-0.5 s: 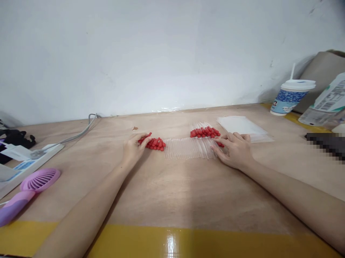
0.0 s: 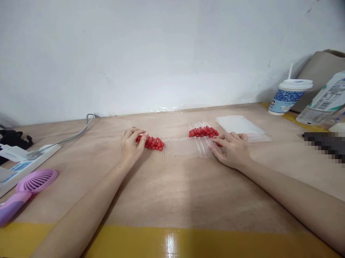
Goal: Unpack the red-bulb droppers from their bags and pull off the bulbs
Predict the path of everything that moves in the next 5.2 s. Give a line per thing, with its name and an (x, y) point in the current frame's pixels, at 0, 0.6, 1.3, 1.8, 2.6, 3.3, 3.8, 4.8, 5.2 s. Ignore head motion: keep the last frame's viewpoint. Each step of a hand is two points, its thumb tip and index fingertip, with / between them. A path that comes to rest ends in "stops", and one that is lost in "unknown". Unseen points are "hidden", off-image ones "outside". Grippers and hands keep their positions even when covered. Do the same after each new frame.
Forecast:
red rubber bulb: hidden (191, 132) (180, 131) (184, 160) hidden hidden (168, 154) (142, 133) (137, 131)
clear dropper tube: hidden hidden (189, 123) (194, 159) (191, 162) (192, 164) (214, 143) (210, 145) hidden
left hand: (147, 134)/(147, 133) (196, 136)/(190, 133) (178, 136)/(180, 133) (177, 164)/(181, 160) (187, 166)/(191, 159) (185, 167)/(188, 163) (168, 155)/(171, 150) (143, 137)/(141, 134) (137, 134)/(134, 130)
right hand: (211, 145)/(212, 141) (209, 152)/(207, 150) (211, 148)/(208, 141) (197, 161)/(191, 156) (192, 165)/(186, 162) (195, 167)/(192, 166) (215, 143)/(213, 142) (214, 144)/(209, 144) (209, 147)/(210, 146)

